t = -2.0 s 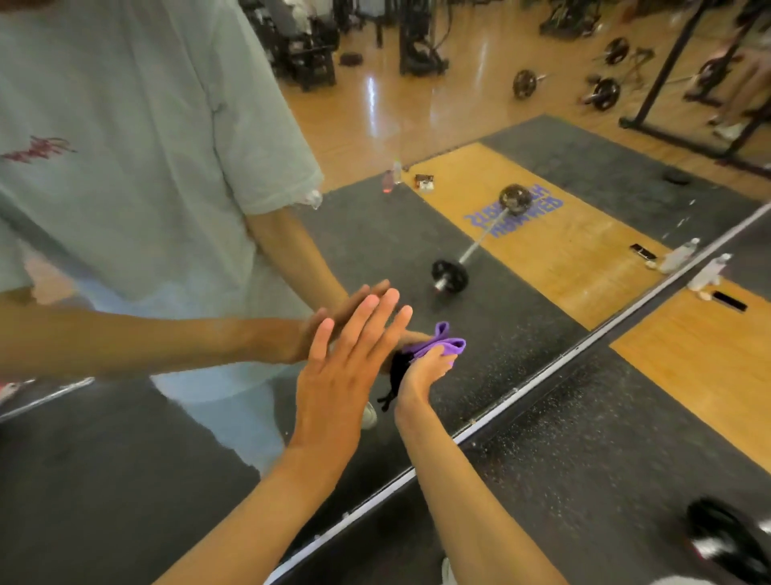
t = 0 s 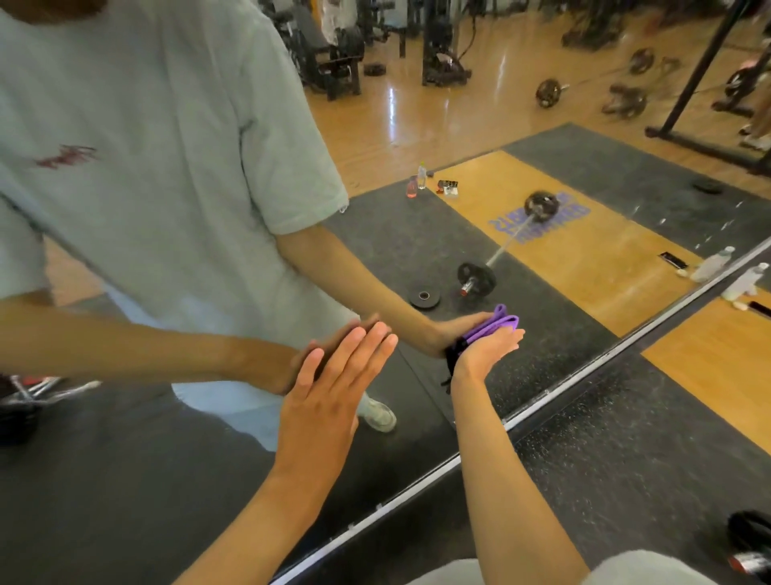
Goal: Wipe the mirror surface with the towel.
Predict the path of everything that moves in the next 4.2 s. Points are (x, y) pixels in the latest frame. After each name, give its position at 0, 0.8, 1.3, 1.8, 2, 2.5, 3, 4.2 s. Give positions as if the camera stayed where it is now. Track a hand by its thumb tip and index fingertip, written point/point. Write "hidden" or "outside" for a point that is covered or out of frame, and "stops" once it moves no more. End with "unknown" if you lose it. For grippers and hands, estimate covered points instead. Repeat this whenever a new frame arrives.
purple towel with black trim: hidden (403, 381) (484, 284) (554, 220) (557, 195) (718, 89) outside outside
left hand: (327, 387)/(391, 336) (363, 383)/(393, 339) (384, 352)/(425, 292) (437, 317)/(481, 240) (452, 312)/(487, 231) (501, 276)/(524, 196) (530, 236)/(566, 143) outside

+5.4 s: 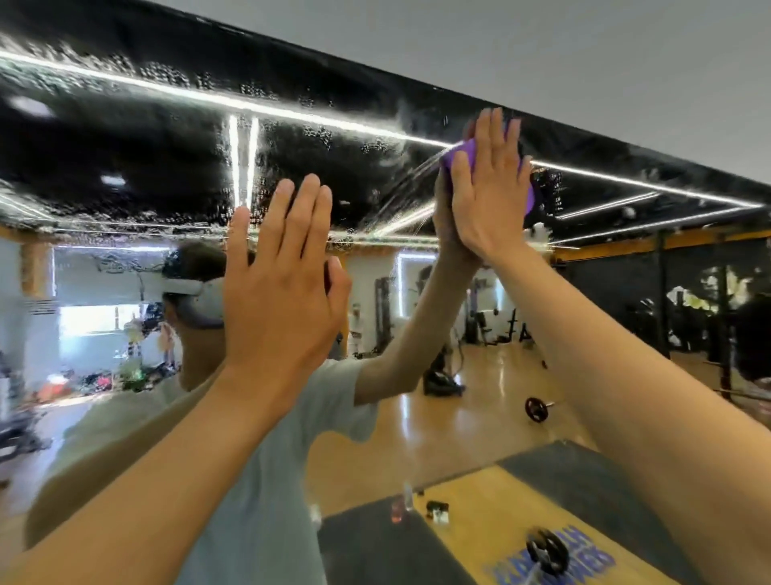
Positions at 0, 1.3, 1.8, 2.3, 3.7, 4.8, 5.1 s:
purple towel with black trim: (488, 177) (450, 194) (540, 186) (580, 176) (501, 243) (604, 220) (519, 259)
left hand: (329, 254)/(313, 181) (330, 260)/(313, 189) (335, 260)/(320, 189) (331, 258)/(315, 189) (454, 238)/(450, 177) stops
right hand: (458, 150)/(488, 113) (429, 193)/(452, 139) (517, 170)/(554, 136) (569, 159)/(601, 133) (472, 246)/(491, 191) (598, 207)/(622, 187) (483, 253)/(509, 205)

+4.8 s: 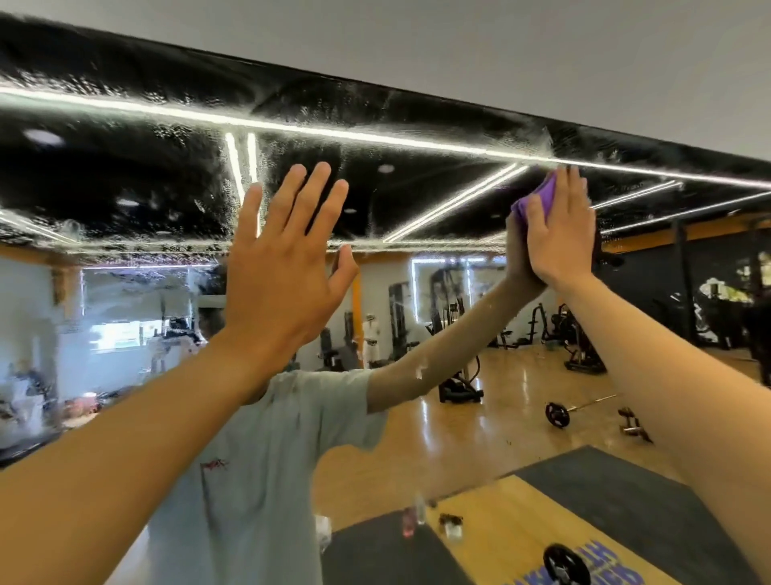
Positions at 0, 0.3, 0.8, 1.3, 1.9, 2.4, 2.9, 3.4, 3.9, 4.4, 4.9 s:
purple towel with black trim: (551, 209) (434, 257) (407, 392) (392, 362) (465, 349) (543, 303) (496, 350) (506, 403) outside outside outside
left hand: (344, 241)/(331, 174) (346, 242)/(332, 175) (319, 371)/(302, 300) (305, 425)/(288, 349) (388, 426)/(384, 351) (451, 380)/(444, 320) (456, 378)/(444, 321) (428, 527)/(429, 452) outside outside outside
right hand: (538, 194)/(570, 170) (390, 253)/(420, 197) (372, 382)/(412, 328) (368, 358)/(392, 305) (433, 346)/(456, 294) (518, 303)/(533, 256) (456, 371)/(458, 315) (476, 389)/(507, 349) outside/(448, 584) outside outside

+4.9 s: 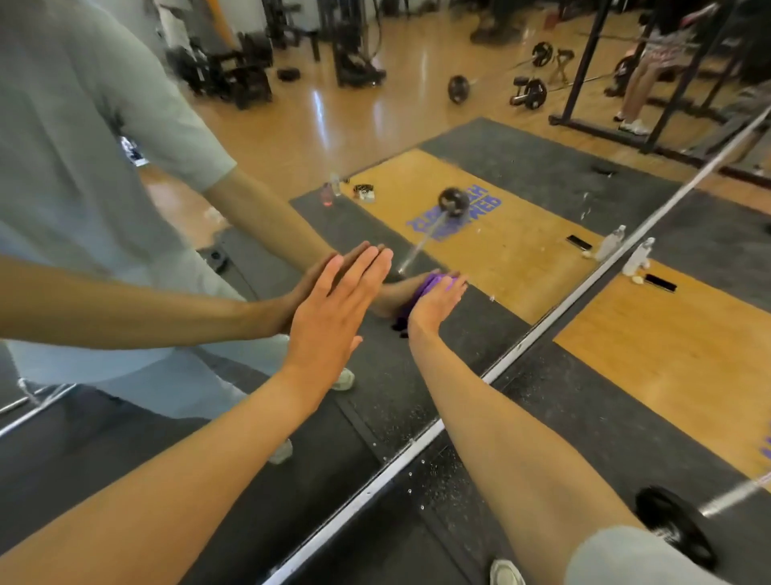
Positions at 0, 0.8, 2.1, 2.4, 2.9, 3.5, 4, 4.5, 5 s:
purple towel with black trim: (429, 292) (453, 285) (431, 298) (384, 321) (410, 331) (375, 346) (409, 356) (414, 410) (388, 429)
left hand: (360, 333)/(388, 259) (377, 333)/(405, 271) unknown
right hand: (448, 278)/(464, 275) (475, 272)/(482, 275) (447, 286)/(462, 290) (394, 309)/(419, 307) (427, 317)/(443, 325) (381, 332)/(410, 326) (414, 350)/(435, 340) (418, 406)/(432, 398) (391, 424)/(406, 404)

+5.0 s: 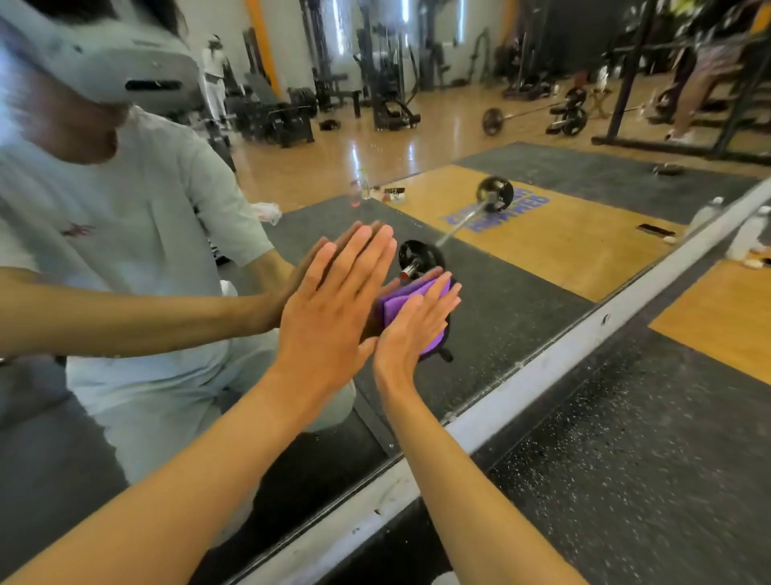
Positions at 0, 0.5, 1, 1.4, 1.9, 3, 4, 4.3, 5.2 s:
purple towel with black trim: (413, 316) (369, 31) (366, 272) (380, 328) (405, 382) (422, 378) (382, 425) (333, 472) (392, 408)
left hand: (375, 325)/(381, 232) (297, 207)/(259, 74) (304, 209)/(250, 74) (299, 209)/(249, 74) (352, 375)/(374, 317) (375, 402)/(400, 353) (374, 404)/(398, 361) (363, 405)/(385, 362) (355, 415)/(382, 376)
right hand: (420, 292)/(448, 275) (333, 16)/outside (342, 270)/(382, 226) (363, 326)/(398, 291) (395, 376)/(431, 357) (417, 371)/(446, 350) (382, 411)/(413, 405) (303, 439)/(357, 424) (419, 393)/(431, 395)

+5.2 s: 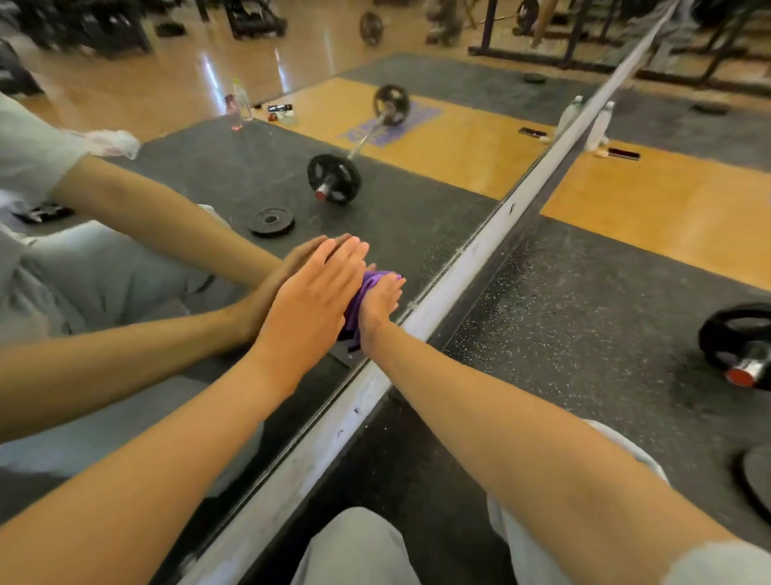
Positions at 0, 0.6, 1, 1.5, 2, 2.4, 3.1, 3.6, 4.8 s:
purple towel with black trim: (366, 299) (413, 263) (432, 251) (442, 193) (446, 104) (457, 153) (451, 227) (449, 250) (465, 155)
left hand: (349, 297)/(371, 248) (404, 258)/(424, 212) (411, 249)/(435, 207) (391, 228)/(420, 168) (393, 179)/(410, 104) (393, 207)/(424, 140) (415, 226)/(432, 182) (432, 241)/(455, 205) (397, 203)/(422, 150)
right hand: (394, 275)/(401, 281) (439, 242)/(439, 249) (452, 237)/(458, 239) (452, 171)/(464, 163) (441, 92)/(462, 55) (461, 136)/(476, 119) (459, 218)/(469, 211) (458, 239)/(466, 236) (474, 141)/(484, 125)

